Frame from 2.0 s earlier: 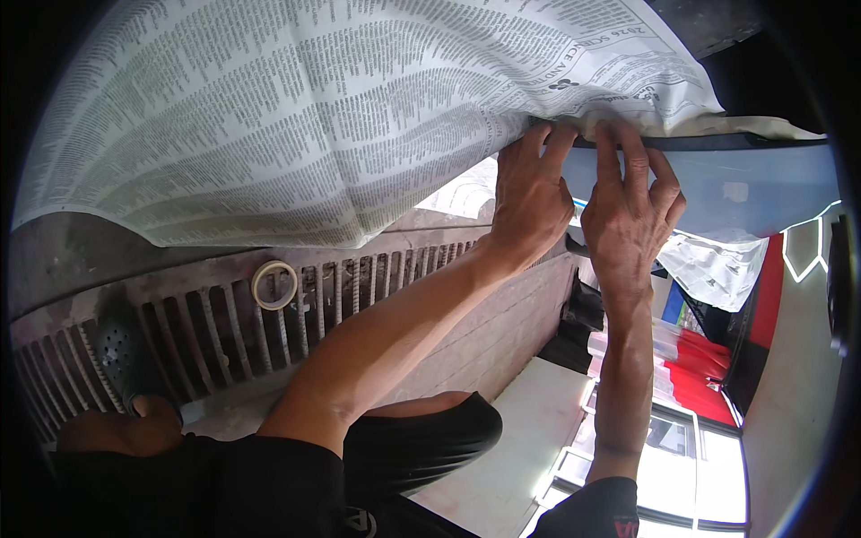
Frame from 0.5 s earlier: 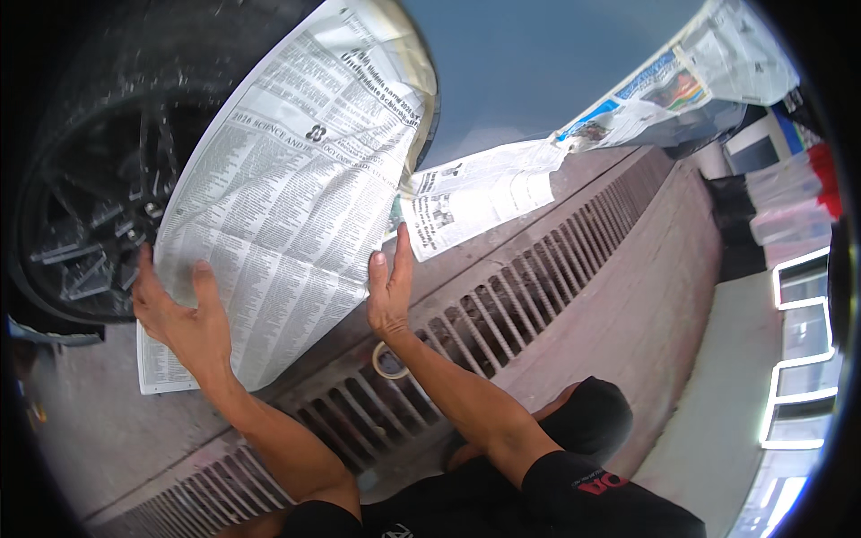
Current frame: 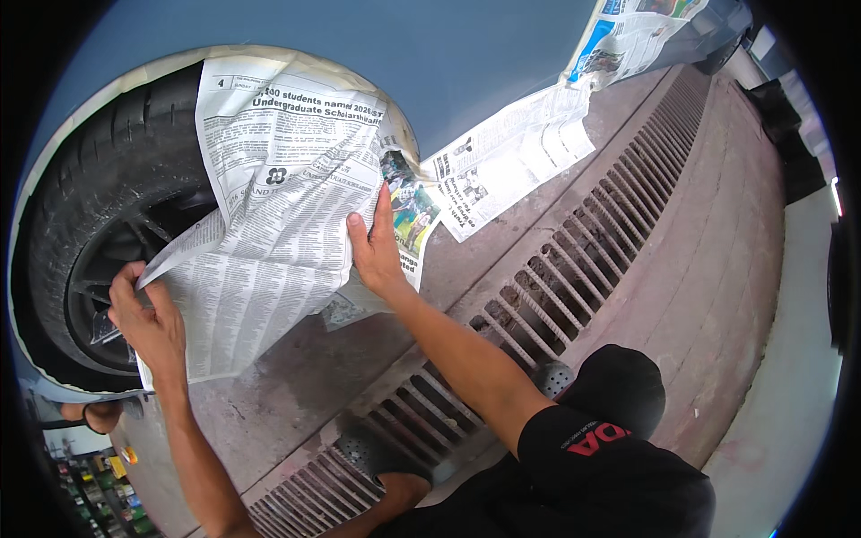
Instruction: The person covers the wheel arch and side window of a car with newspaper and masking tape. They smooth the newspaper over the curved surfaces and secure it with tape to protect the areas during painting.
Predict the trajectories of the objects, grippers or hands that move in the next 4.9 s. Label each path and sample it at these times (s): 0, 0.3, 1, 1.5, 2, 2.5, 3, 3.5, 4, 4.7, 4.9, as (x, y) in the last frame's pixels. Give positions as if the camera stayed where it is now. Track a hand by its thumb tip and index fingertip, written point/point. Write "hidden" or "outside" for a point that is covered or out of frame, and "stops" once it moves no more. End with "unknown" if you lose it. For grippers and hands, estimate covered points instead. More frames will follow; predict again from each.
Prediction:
newspaper sheet with dense text columns: (276, 222) (280, 224) (281, 225) (279, 212) (287, 210) (273, 228) (247, 239) (228, 228) (216, 227) (208, 219) (209, 209)
left hand: (147, 279)/(139, 268) (146, 265)/(138, 255) (155, 236)/(136, 242) (138, 246)/(127, 242) (149, 232)/(134, 233) (153, 234)/(138, 236) (149, 230)/(133, 233) (132, 236)/(126, 243) (127, 246)/(115, 242) (414, 124)/(345, 88) (433, 115)/(355, 82)
right hand: (349, 216)/(382, 185) (350, 212)/(396, 179) (408, 246)/(426, 225) (405, 253)/(408, 248) (409, 226)/(397, 227) (345, 227)/(363, 206) (220, 139)/(226, 126) (194, 172)/(210, 109) (193, 196)/(219, 113) (182, 240)/(201, 132) (185, 239)/(210, 123)

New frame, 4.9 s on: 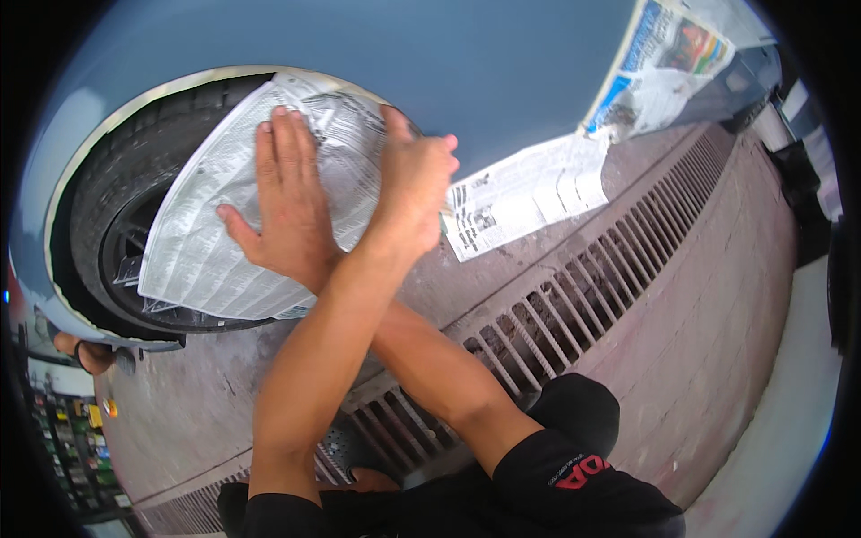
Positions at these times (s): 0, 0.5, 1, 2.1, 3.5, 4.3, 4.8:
newspaper sheet with dense text columns: (249, 195) (310, 163) (262, 248) (283, 244) (283, 244) (245, 234) (243, 258)
roll of masking tape: hidden hidden (441, 362) (208, 174) (198, 227) (156, 219) (159, 218)
left hand: (446, 150)/(388, 111) (368, 250)/(403, 207) (463, 393)/(457, 377) (237, 226)/(231, 176) (228, 261)/(217, 214) (189, 169)/(176, 187) (189, 179)/(185, 191)
right hand: (227, 215)/(267, 125) (240, 217)/(262, 135) (268, 182)/(263, 128) (242, 200)/(238, 164) (251, 145)/(262, 138) (245, 99)/(260, 92) (180, 169)/(242, 92)

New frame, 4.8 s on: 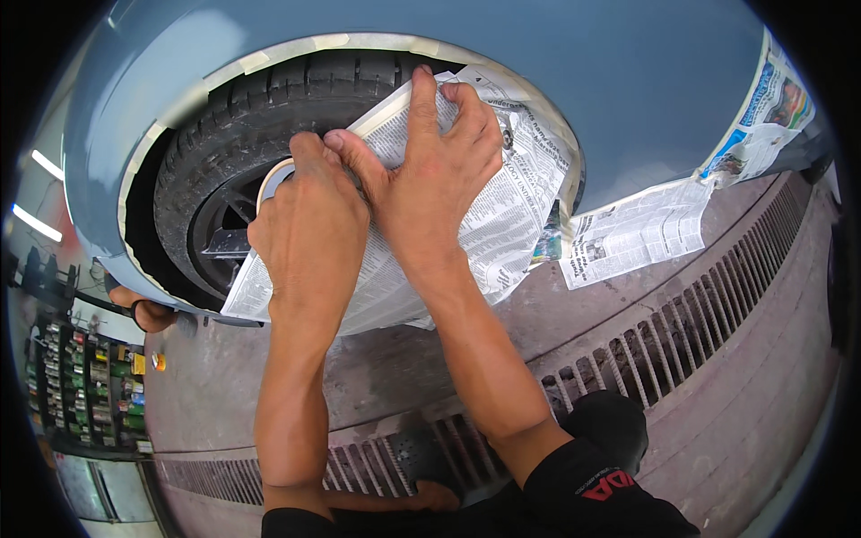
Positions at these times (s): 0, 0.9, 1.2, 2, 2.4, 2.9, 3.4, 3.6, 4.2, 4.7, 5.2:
newspaper sheet with dense text columns: (383, 256) (263, 298) (324, 272) (360, 256) (397, 212) (420, 238) stops
roll of masking tape: (285, 191) (274, 328) (273, 331) (287, 303) (274, 396) (264, 490) outside outside hidden hidden hidden
left hand: (335, 156)/(323, 167) (322, 358)/(296, 326) (277, 295)/(283, 287) (286, 256)/(285, 251) (301, 394)/(303, 385) (298, 484)/(292, 471) outside outside unknown
right hand: (326, 142)/(418, 74) (285, 314)/(279, 301) (300, 299)/(295, 289) (258, 240)/(247, 222) (260, 244)/(250, 209) (286, 356)/(271, 340) outside outside/(569, 532) unknown

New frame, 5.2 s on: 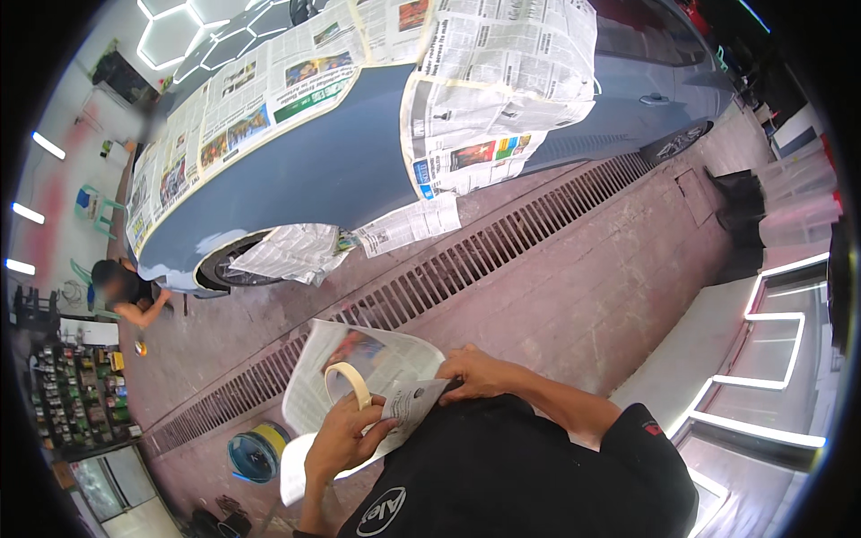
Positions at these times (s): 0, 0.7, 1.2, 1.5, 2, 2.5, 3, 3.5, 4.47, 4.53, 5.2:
roll of masking tape: (347, 387) (519, 222) (634, 192) (687, 153) (652, 34) (607, 34) (690, 25) (646, 22) (647, 20) (646, 20) (641, 26)
newspaper sheet with portrait photos: (363, 397) (440, 262) (604, 224) (668, 198) (663, 107) (673, 53) (681, 55) (678, 57) (692, 57) (691, 56) (687, 52)
left hand: (396, 426)/(390, 418) (518, 282)/(518, 263) (642, 236)/(628, 228) (698, 183)/(687, 179) (666, 45)/(660, 53) (615, 31)/(607, 35) (696, 40)/(707, 35) (649, 38)/(654, 18) (648, 33)/(652, 14) (648, 33)/(651, 13) (641, 37)/(652, 26)
right hand: (446, 404)/(437, 389) (542, 296)/(543, 284) (654, 257)/(652, 253) (695, 214)/(692, 209) (711, 165)/(712, 166) (690, 46)/(690, 42) (639, 36)/(637, 23) (659, 46)/(671, 50) (653, 33)/(653, 30) (652, 33)/(652, 29) (664, 17)/(663, 15)

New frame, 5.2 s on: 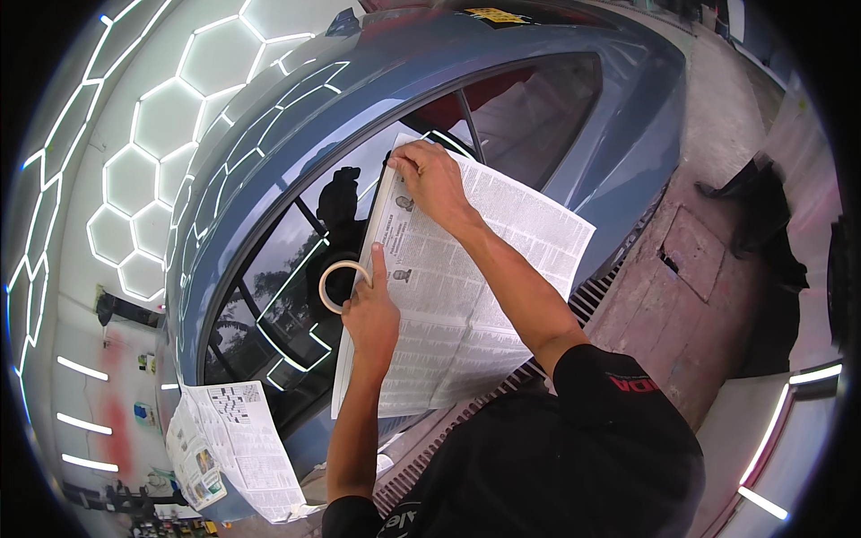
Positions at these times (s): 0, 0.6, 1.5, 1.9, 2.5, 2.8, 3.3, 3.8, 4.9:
roll of masking tape: (346, 286) (341, 279) (322, 445) (327, 437) (344, 447) (351, 505) outside hidden outside
newspaper sheet with portrait photos: (451, 282) (444, 280) (415, 319) (437, 320) (421, 344) (408, 386) outside outside outside
left hand: (373, 291)/(373, 245) (370, 287)/(367, 234) (342, 430)/(333, 428) (339, 406)/(342, 417) (346, 410)/(351, 419) (376, 459)/(375, 460) outside unknown
right hand: (394, 164)/(394, 159) (402, 132)/(402, 127) (366, 318)/(372, 277) (382, 437)/(356, 413) (369, 401)/(342, 378) (370, 460)/(370, 453) outside outside outside

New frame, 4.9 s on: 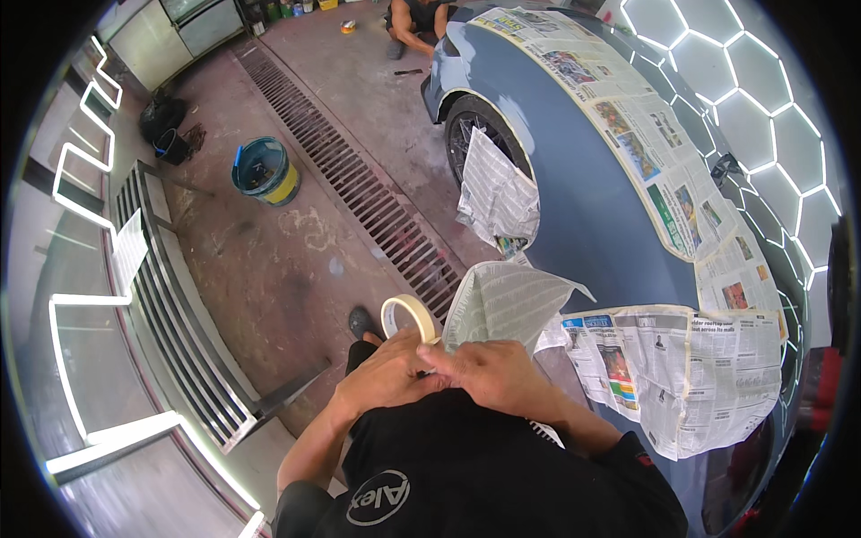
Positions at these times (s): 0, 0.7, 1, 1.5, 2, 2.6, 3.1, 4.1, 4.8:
roll of masking tape: (408, 321) (319, 89) (321, 83) (355, 108) (365, 135) (376, 134) stops
newspaper sheet with portrait photos: (500, 312) (401, 134) (399, 127) (426, 124) (416, 122) (427, 131) (432, 134) (441, 119) (439, 117)
left hand: (449, 384)/(449, 368) (341, 117)/(347, 113) (345, 97)/(346, 100) (376, 111)/(375, 119) (372, 139)/(374, 125) (419, 129)/(414, 136) (444, 122)/(445, 123) (441, 95)/(441, 99) (445, 96)/(445, 100)
right hand: (447, 378)/(428, 349) (463, 225)/(466, 224) (497, 222)/(504, 226) (528, 151)/(538, 155) (467, 100)/(475, 97) (455, 112)/(455, 105) (458, 102)/(459, 99) (465, 92)/(470, 97) (464, 93)/(473, 98)

